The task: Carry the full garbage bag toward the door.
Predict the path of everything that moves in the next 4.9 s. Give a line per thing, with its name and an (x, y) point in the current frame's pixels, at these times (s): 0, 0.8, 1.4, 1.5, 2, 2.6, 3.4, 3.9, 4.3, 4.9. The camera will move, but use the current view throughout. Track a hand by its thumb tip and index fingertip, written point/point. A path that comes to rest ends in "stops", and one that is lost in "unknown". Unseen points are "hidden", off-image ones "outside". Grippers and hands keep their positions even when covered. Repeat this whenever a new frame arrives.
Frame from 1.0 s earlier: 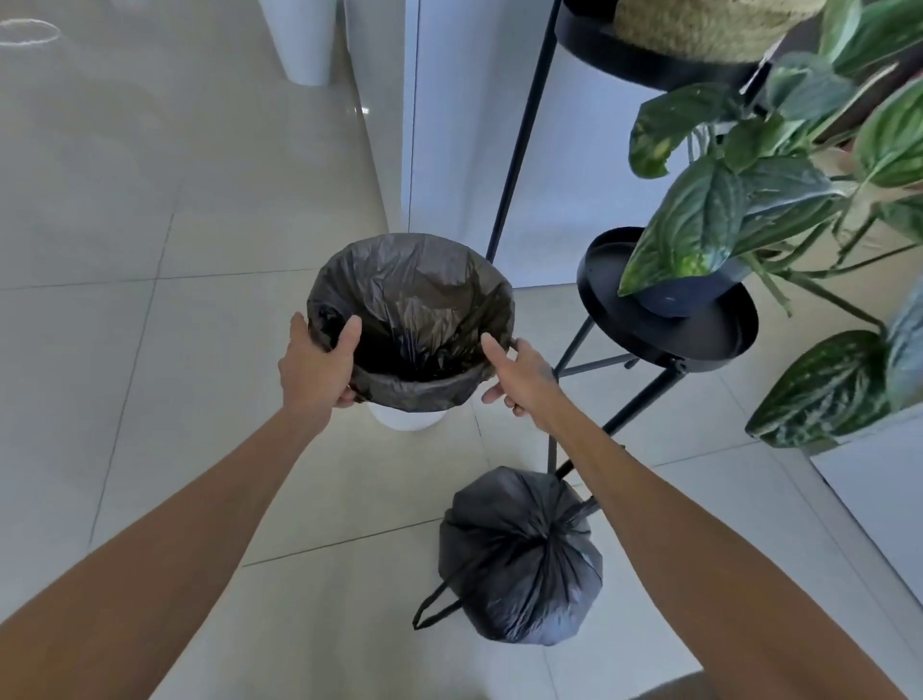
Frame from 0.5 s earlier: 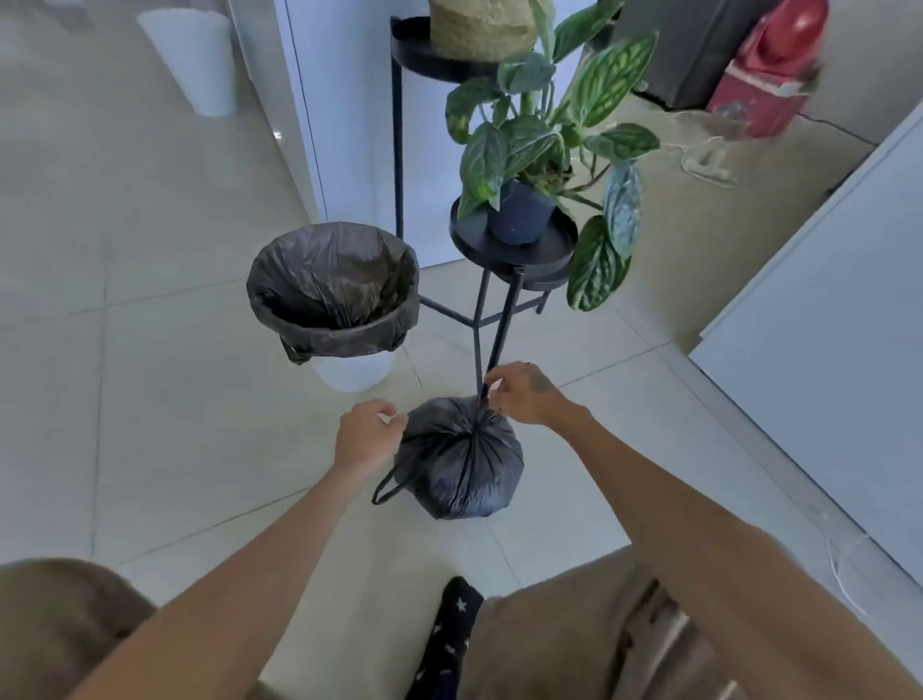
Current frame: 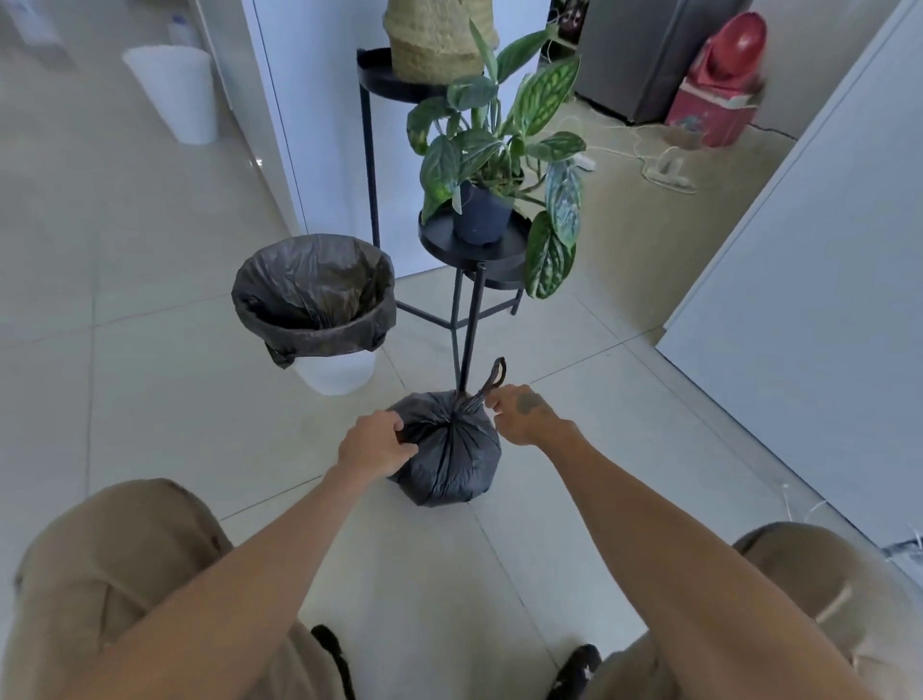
full tied black garbage bag: (447, 447) (457, 456) outside outside hidden hidden hidden hidden hidden hidden
left hand: (414, 445)/(401, 429) (449, 412)/(436, 394) outside outside unknown
right hand: (502, 415)/(496, 410) (540, 402)/(540, 410) outside outside unknown

